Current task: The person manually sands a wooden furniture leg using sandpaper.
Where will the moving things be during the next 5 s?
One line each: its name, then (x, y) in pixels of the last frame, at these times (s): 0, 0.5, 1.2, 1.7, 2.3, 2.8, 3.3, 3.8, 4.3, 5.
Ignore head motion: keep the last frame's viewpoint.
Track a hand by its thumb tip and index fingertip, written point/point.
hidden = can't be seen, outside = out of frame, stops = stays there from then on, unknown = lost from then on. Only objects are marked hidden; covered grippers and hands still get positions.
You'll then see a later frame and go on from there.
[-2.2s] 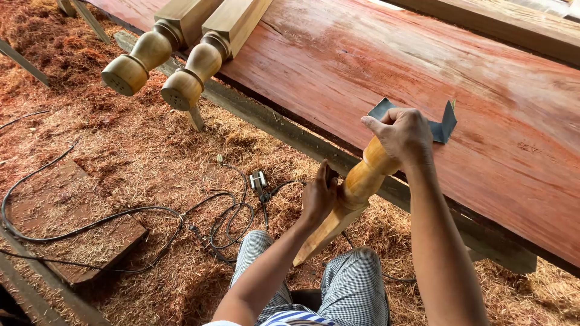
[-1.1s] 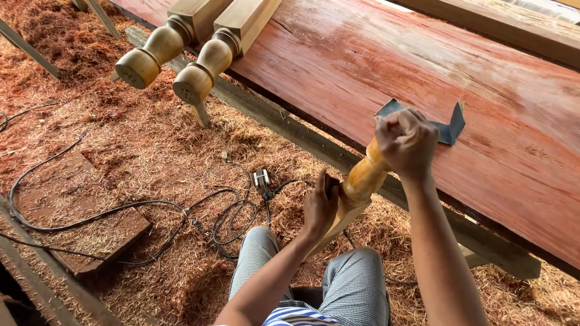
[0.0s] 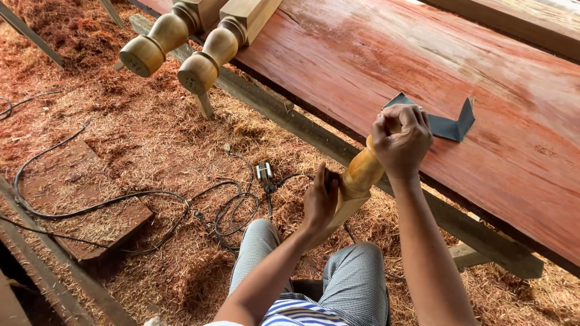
left hand: (334, 180)/(323, 165) (333, 173)/(322, 159) (329, 195)/(314, 174) (334, 184)/(320, 165) (335, 182)/(323, 163) (334, 180)/(325, 162) (338, 175)/(326, 158) (337, 174)/(327, 156) (335, 170)/(327, 153) (333, 182)/(322, 165)

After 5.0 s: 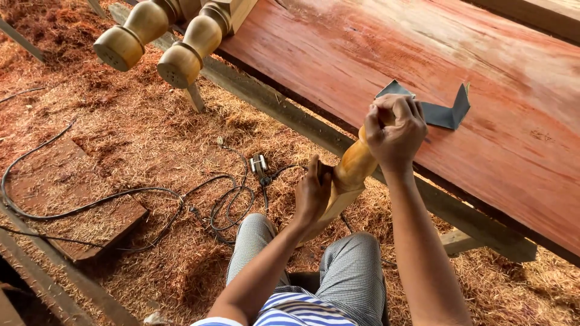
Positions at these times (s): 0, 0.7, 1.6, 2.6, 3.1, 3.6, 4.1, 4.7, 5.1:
folded dark sandpaper piece: (324, 170) (326, 157) (311, 191) (324, 159) (325, 161) (323, 161) (323, 166) (321, 174) (321, 172)
left hand: (327, 174)/(316, 156) (329, 160)/(319, 143) (313, 193)/(304, 176) (329, 160)/(318, 146) (329, 161)/(318, 150) (327, 162)/(321, 152) (327, 166)/(316, 154) (324, 175)/(314, 157) (323, 171)/(311, 155)

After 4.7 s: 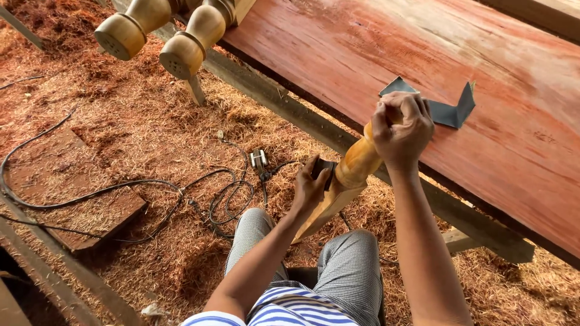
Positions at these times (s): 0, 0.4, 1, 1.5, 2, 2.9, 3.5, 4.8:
turned yellowish wooden furniture leg: (352, 172) (351, 175) (352, 174) (353, 174) (352, 175) (363, 176) (365, 173) (346, 183)
folded dark sandpaper piece: (324, 170) (323, 168) (324, 166) (322, 167) (326, 162) (323, 169) (324, 161) (312, 167)
left hand: (327, 171)/(317, 153) (326, 167)/(313, 151) (326, 164)/(318, 150) (326, 166)/(317, 151) (328, 164)/(320, 148) (327, 170)/(315, 151) (328, 162)/(317, 145) (316, 166)/(315, 166)

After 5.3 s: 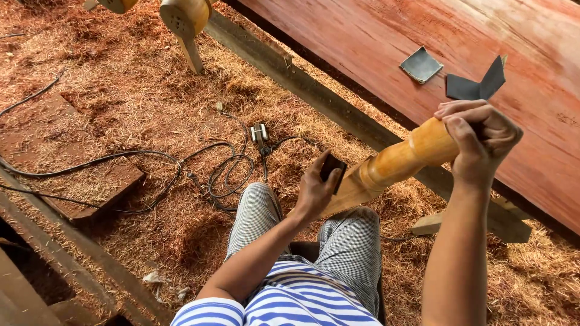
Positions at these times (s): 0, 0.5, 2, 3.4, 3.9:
turned yellowish wooden furniture leg: (379, 172) (382, 168) (391, 168) (393, 169) (397, 168)
folded dark sandpaper piece: (333, 170) (352, 162) (354, 158) (364, 150) (364, 148)
left hand: (338, 170)/(327, 148) (355, 167)/(349, 144) (357, 161)/(352, 139) (366, 152)/(359, 133) (364, 152)/(359, 131)
right hand: (455, 115)/(451, 127) (475, 104)/(462, 120) (479, 102)/(468, 120) stops

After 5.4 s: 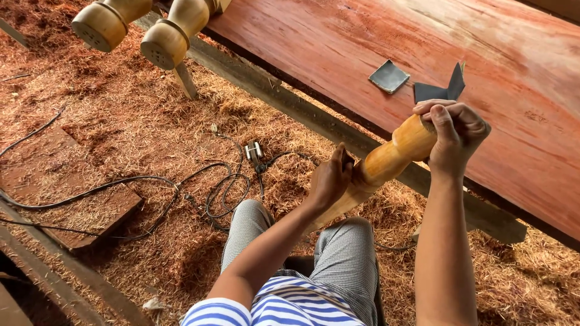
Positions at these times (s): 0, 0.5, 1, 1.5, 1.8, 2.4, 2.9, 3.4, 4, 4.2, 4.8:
turned yellowish wooden furniture leg: (372, 172) (371, 171) (372, 172) (368, 171) (368, 170) (366, 170) (367, 166) (367, 168) (363, 168) (361, 167) (363, 160)
folded dark sandpaper piece: (347, 161) (344, 169) (343, 172) (341, 174) (344, 159) (340, 168) (337, 168) (333, 165) (334, 153) (332, 155) (328, 167)
left hand: (348, 164)/(341, 145) (344, 171)/(339, 150) (344, 176)/(336, 156) (343, 176)/(337, 157) (345, 161)/(339, 141) (343, 171)/(333, 150) (339, 167)/(329, 147) (339, 168)/(327, 146) (336, 156)/(326, 137) (334, 160)/(325, 140) (331, 170)/(321, 149)
right hand: (439, 106)/(430, 119) (439, 104)/(431, 119) (440, 105)/(432, 119) (438, 104)/(430, 118) (436, 100)/(427, 115) (434, 97)/(426, 112) (424, 100)/(414, 102) (416, 97)/(407, 102) (400, 95)/(410, 102) (399, 102)/(403, 105) (399, 100)/(395, 99)

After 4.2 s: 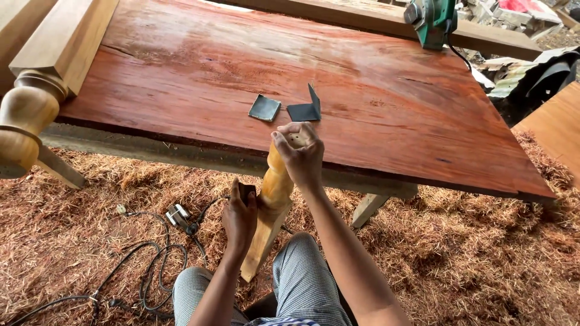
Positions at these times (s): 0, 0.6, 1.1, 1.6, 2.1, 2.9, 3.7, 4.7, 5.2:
turned yellowish wooden furniture leg: (273, 197) (272, 190) (278, 188) (287, 187) (290, 185) (283, 187) (283, 188) (282, 185) (278, 186)
folded dark sandpaper piece: (246, 192) (248, 204) (248, 203) (247, 205) (249, 209) (246, 189) (249, 201) (248, 202) (245, 198)
left hand: (250, 195)/(234, 180) (251, 206)/(234, 191) (254, 205)/(237, 187) (252, 205)/(236, 190) (253, 206)/(235, 191) (251, 192)/(236, 178) (253, 203)/(236, 187) (252, 201)/(235, 187) (250, 196)/(234, 184)

